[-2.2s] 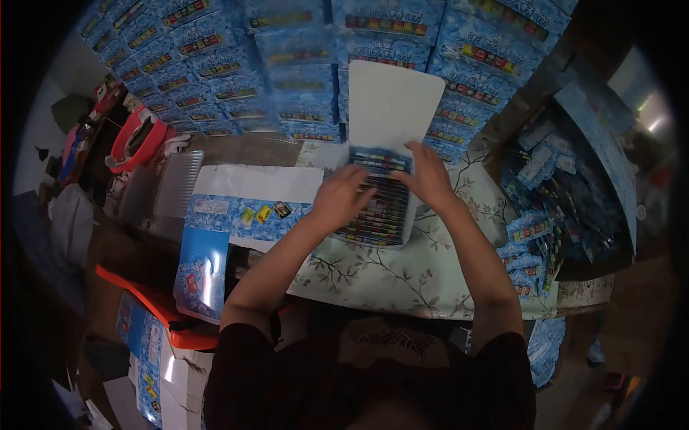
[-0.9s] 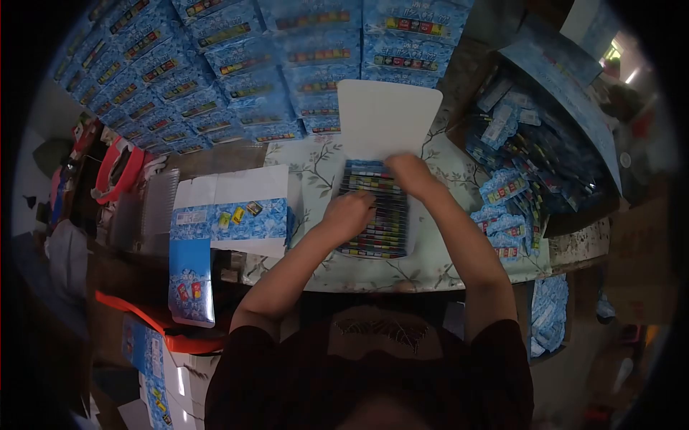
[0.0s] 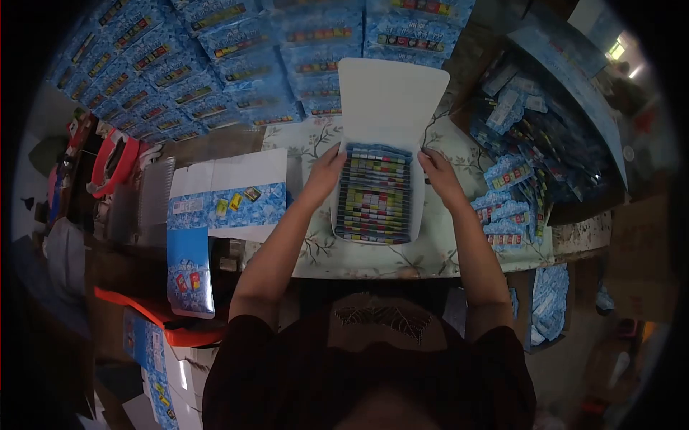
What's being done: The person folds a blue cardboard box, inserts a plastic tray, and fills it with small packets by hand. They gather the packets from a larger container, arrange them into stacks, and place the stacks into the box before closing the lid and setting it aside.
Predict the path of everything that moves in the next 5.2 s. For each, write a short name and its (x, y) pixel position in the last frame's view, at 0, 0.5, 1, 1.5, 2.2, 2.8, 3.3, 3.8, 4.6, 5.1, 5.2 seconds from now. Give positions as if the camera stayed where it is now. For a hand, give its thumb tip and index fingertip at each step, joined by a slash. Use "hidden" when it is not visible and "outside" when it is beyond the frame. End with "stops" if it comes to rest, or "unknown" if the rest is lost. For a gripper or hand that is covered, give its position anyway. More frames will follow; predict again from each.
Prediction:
filled blue cardboard box: (378, 195) (376, 194) (378, 191) (377, 191) (377, 193) (377, 193) (457, 63) hidden hidden hidden hidden
left hand: (347, 158)/(339, 147) (362, 194)/(352, 176) (342, 150)/(350, 145) (352, 239)/(360, 211) (347, 240)/(357, 225) (350, 241)/(353, 217) (412, 192)/(341, 73) unknown
right hand: (418, 157)/(419, 151) (396, 209)/(407, 190) (416, 159)/(407, 149) (389, 242)/(391, 212) (391, 246)/(389, 228) (395, 245)/(391, 231) (513, 177)/(523, 123) unknown

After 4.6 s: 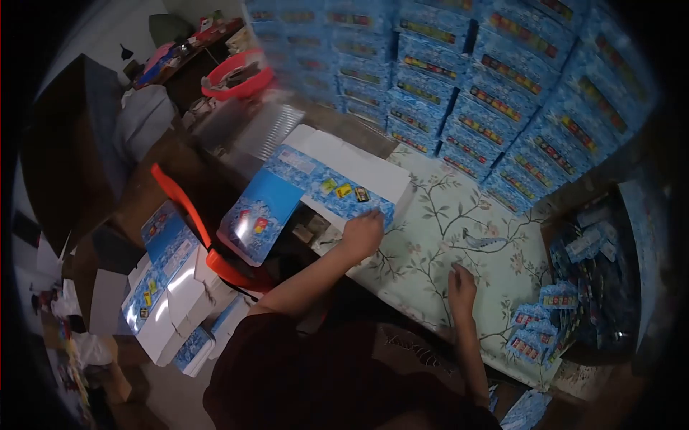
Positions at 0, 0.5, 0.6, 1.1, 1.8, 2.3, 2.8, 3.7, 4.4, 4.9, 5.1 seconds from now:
blue folding box with white interior: (326, 185) (316, 184) (319, 182) (344, 189) (314, 176) (557, 291) (486, 297) (500, 277) (508, 283) (487, 267) (489, 271)
left hand: (380, 228)/(379, 210) (301, 163)/(278, 155) (298, 163)/(275, 155) (294, 161)/(272, 153) (271, 130)/(262, 120) (468, 170)/(475, 149) (459, 289)/(474, 285) (496, 278)/(484, 272) (497, 246)/(515, 244) (474, 212)/(478, 201) (473, 221)/(470, 212)
right hand: (452, 274)/(454, 266) (439, 260)/(440, 253) (438, 256)/(438, 250) (440, 258)/(439, 253) (440, 258)/(439, 252) (483, 236)/(479, 231) (484, 330)/(482, 329) (503, 311)/(529, 299) (499, 302)/(511, 287) (480, 271)/(481, 252) (492, 269)/(498, 248)

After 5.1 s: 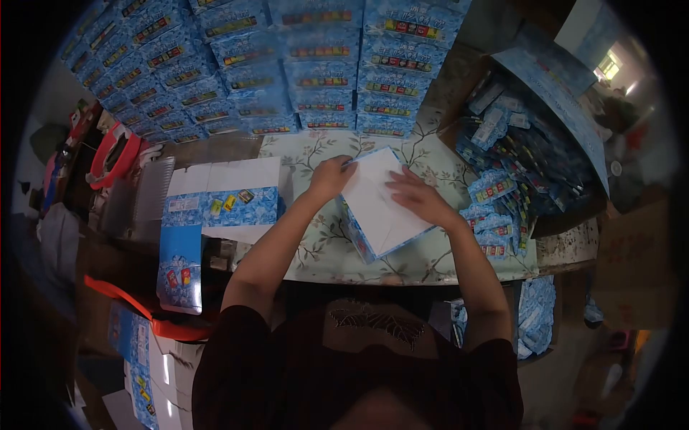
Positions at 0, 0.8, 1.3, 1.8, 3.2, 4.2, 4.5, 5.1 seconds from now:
blue folding box with white interior: (385, 204) (361, 225) (270, 223) (162, 218) stops
clear ribbed plastic tray: (153, 190) (153, 190) (153, 190) hidden (168, 222) (162, 207) stops
stack of blue boxes: (250, 70) (250, 70) (250, 70) (250, 70) (250, 70) (250, 70) (241, 33) (248, 41)
stack of blue boxes: (322, 64) (322, 64) (322, 64) (322, 64) (322, 64) (322, 64) (316, 10) (322, 19)
stack of blue boxes: (401, 67) (401, 67) (401, 67) (401, 67) (401, 67) (401, 67) (431, 9) (417, 30)
left hand: (354, 168)/(349, 161) (321, 248)/(288, 215) (207, 220)/(204, 204) (202, 187)/(187, 170) (163, 245)/(165, 241) (281, 113)/(245, 110) (299, 109)/(249, 111) unknown
right hand: (396, 200)/(391, 178) (408, 212)/(404, 201) (400, 181)/(396, 175) (372, 216)/(366, 208) (377, 214)/(371, 209) (392, 120)/(418, 107) (388, 119)/(423, 115) (379, 112)/(417, 107)

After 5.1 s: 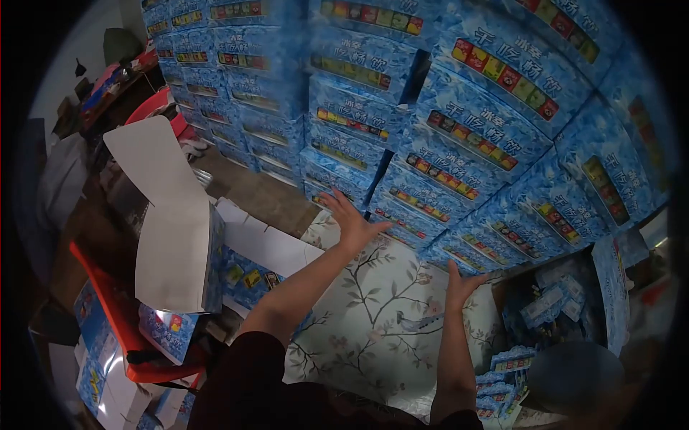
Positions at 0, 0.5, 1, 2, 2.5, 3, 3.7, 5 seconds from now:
filled blue cardboard box: (643, 134) (653, 146) (661, 139) (585, 190) (585, 190) (585, 190) (585, 190) hidden
blue folding box with white interior: (178, 258) (178, 258) (178, 258) (178, 258) (178, 258) (178, 258) (179, 286) (376, 295)
clear ribbed plastic tray: (174, 264) (174, 264) (174, 264) (174, 264) (174, 264) (174, 264) (178, 290) (374, 305)
stack of blue boxes: (359, 103) (362, 111) (376, 102) (387, 102) (392, 101) (392, 87) (399, 119) (399, 119)
stack of blue boxes: (462, 136) (466, 144) (476, 141) (468, 153) (473, 143) (471, 131) (454, 117) (454, 117)
stack of blue boxes: (549, 215) (547, 217) (551, 218) (497, 237) stops
bunch of small blue packets: (500, 385) (500, 385) (500, 385) (500, 385) (500, 385) (500, 385) (500, 385) (453, 393)
right hand: (452, 258)/(488, 264) (453, 257)/(490, 260) (466, 250)/(496, 258) (411, 235)/(421, 235) (417, 212)/(426, 215) (368, 306)/(380, 290) (375, 318)/(384, 302) (472, 402)/(476, 396)

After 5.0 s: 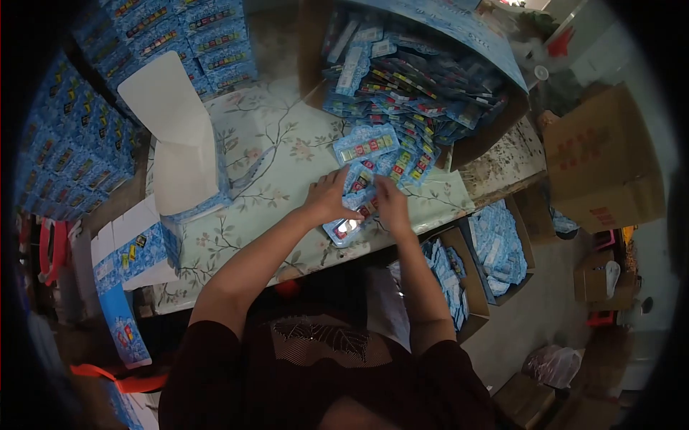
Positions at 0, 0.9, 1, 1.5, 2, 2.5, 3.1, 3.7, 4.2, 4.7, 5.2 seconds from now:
bunch of small blue packets: (358, 196) (318, 193) (318, 195) (309, 211) (325, 208) (322, 222) (291, 225) (280, 228) (296, 212) (287, 221) (293, 226)
left hand: (357, 218)/(344, 166) (302, 226)/(305, 191) (300, 228)/(303, 199) (297, 244)/(293, 238) (309, 235)/(305, 228) (290, 251)/(288, 246) (285, 240)/(280, 220) (273, 238)/(268, 220) (287, 234)/(279, 198) (288, 247)/(275, 207) (287, 250)/(281, 212)
right hand: (378, 185)/(377, 178) (336, 151)/(347, 136) (319, 152)/(328, 125) (328, 199)/(327, 156) (361, 172)/(363, 162) (368, 227)/(370, 218) (342, 175)/(359, 186) (312, 152)/(316, 145) (308, 193)/(314, 183) (290, 180)/(293, 164) (387, 138)/(381, 142)

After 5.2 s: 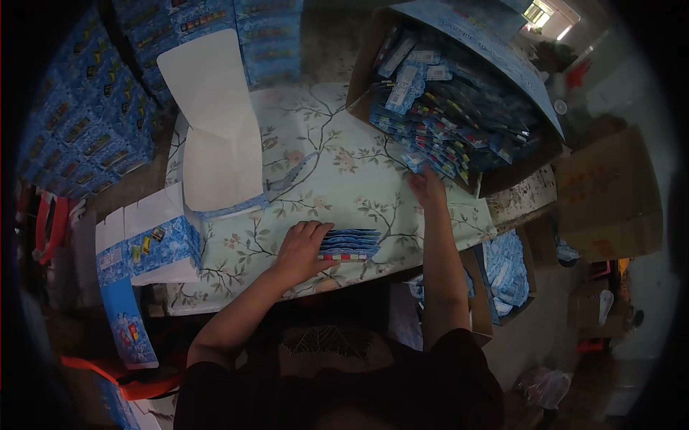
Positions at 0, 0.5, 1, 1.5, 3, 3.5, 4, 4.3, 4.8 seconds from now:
blue folding box with white interior: (224, 172) (224, 172) (224, 172) (224, 172) (234, 175) (234, 177) (225, 188) stops
bunch of small blue packets: (349, 244) (347, 247) (339, 241) (332, 233) (229, 199) (237, 210) stops
handful of small blue packets: hidden hidden hidden hidden hidden hidden (440, 142) (439, 138) (367, 208)
left hand: (332, 265)/(331, 227) (330, 264)/(331, 231) (325, 263)/(314, 220) (285, 226)/(251, 188) (204, 207)/(200, 194) (203, 204)/(208, 202) (184, 207)/(166, 190) (282, 207)/(277, 181) (357, 198)/(364, 202)
right hand: (428, 164)/(420, 166) (414, 202)/(422, 190) (330, 210)/(337, 202) (350, 254)/(345, 212) (258, 207)/(243, 175) (208, 208)/(226, 199) (456, 146)/(447, 151) (456, 134)/(453, 138) (379, 209)/(375, 206)

